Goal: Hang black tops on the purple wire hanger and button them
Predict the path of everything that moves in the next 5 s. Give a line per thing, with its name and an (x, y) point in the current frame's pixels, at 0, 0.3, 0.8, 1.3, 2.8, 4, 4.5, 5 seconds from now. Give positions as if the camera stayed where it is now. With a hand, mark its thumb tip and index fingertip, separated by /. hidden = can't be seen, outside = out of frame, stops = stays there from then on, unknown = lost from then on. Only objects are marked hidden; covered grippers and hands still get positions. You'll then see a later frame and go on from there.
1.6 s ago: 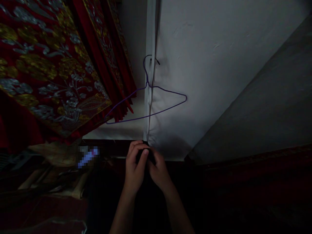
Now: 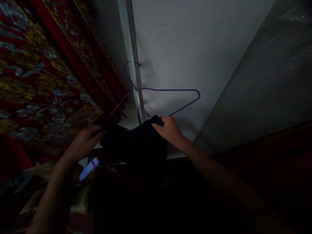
black short-sleeved top: (136, 162) (137, 164) (132, 166) (132, 167) (143, 147) (143, 191) (140, 143) (142, 152)
purple wire hanger: (142, 102) (142, 102) (142, 102) (139, 105) (135, 101) (127, 161) (154, 100) (140, 106)
left hand: (107, 132)/(105, 135) (108, 127)/(107, 127) (102, 126)/(99, 124) (106, 122)/(107, 109) (107, 109)/(108, 109) (153, 139)/(168, 134) (88, 112)/(106, 112) (109, 153)/(118, 150)
right hand: (151, 124)/(154, 129) (151, 127)/(151, 130) (151, 127)/(152, 132) (152, 132)/(152, 135) (194, 97)/(182, 102) unknown

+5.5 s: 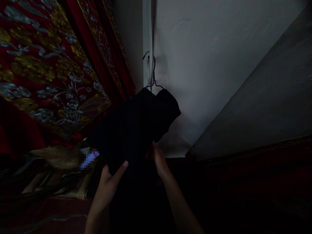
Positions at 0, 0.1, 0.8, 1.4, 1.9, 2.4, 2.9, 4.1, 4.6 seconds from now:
black short-sleeved top: (136, 146) (136, 147) (137, 147) (135, 148) (137, 148) (149, 149) (150, 150) (153, 149) (150, 146)
left hand: (127, 161)/(123, 154) (127, 162)/(123, 154) (138, 171)/(130, 163) (142, 174)/(132, 167) (115, 157)/(105, 152) (152, 152)/(153, 159) (152, 156)/(152, 164) (150, 126)/(148, 116) (148, 97)/(149, 98)
right hand: (150, 141)/(147, 153) (149, 143)/(148, 153) (152, 151)/(151, 150) (146, 153)/(144, 151) (153, 154)/(154, 161) (151, 155)/(152, 158) (157, 159)/(159, 164) (159, 109)/(161, 114) (154, 115)/(155, 118)

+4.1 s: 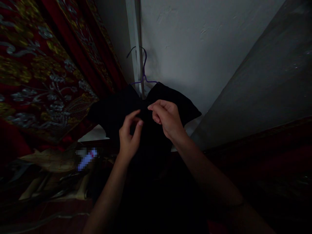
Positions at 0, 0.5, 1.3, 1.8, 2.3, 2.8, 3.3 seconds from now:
black short-sleeved top: (145, 146) (143, 144) (150, 152) (151, 181) (142, 156) (145, 155) (146, 154)
left hand: (142, 123)/(140, 113) (137, 94)/(138, 96) (124, 142)/(128, 141) (146, 143)/(150, 140) (129, 148)/(127, 146) (108, 122)/(106, 126) (111, 118)/(104, 123)
right hand: (149, 106)/(152, 111) (147, 113)/(148, 116) (157, 156)/(158, 159) (150, 155)/(147, 151) (148, 108)/(147, 109) (169, 114)/(170, 119) (168, 116)/(170, 119)

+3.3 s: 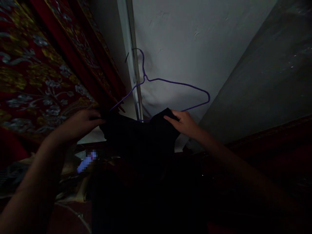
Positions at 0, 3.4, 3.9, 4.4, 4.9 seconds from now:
black short-sleeved top: (141, 156) (137, 134) (146, 149) (149, 149) (139, 145)
purple wire hanger: (149, 94) (122, 79) (135, 102) (133, 98) (133, 98)
left hand: (107, 121)/(101, 126) (108, 134)/(109, 128) (132, 136)/(126, 133) (129, 142)/(127, 145) (132, 156)/(129, 151)
right hand: (164, 118)/(165, 121) (186, 62)/(188, 69) (194, 102)/(196, 104) (186, 132)/(189, 125) (139, 155)/(138, 163)

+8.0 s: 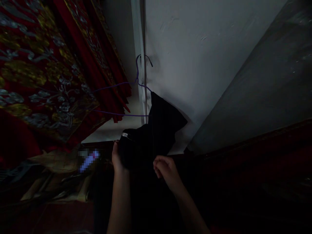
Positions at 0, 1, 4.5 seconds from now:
black short-sleeved top: (146, 150) (161, 160) (159, 125)
purple wire hanger: (134, 96) (134, 96) (138, 89)
right hand: (154, 162)/(154, 168) (165, 117)/(158, 114) (211, 70)/(188, 84)

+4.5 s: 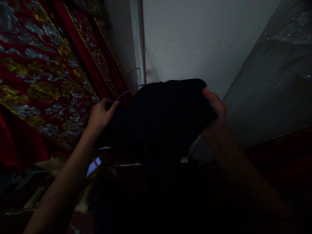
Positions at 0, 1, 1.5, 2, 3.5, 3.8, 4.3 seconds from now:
black short-sleeved top: (158, 133) (126, 192) (139, 146) (143, 151) (142, 155) (146, 152) (141, 151)
purple wire hanger: (139, 99) (118, 151) (160, 105) (149, 108) (146, 105) stops
left hand: (119, 103)/(115, 104) (147, 123)/(167, 135) unknown
right hand: (201, 85)/(182, 96) (136, 145)/(138, 122) (169, 126)/(178, 101) (165, 128)/(168, 100) (146, 163)/(144, 170) (146, 166)/(143, 173) (149, 135)/(148, 146)

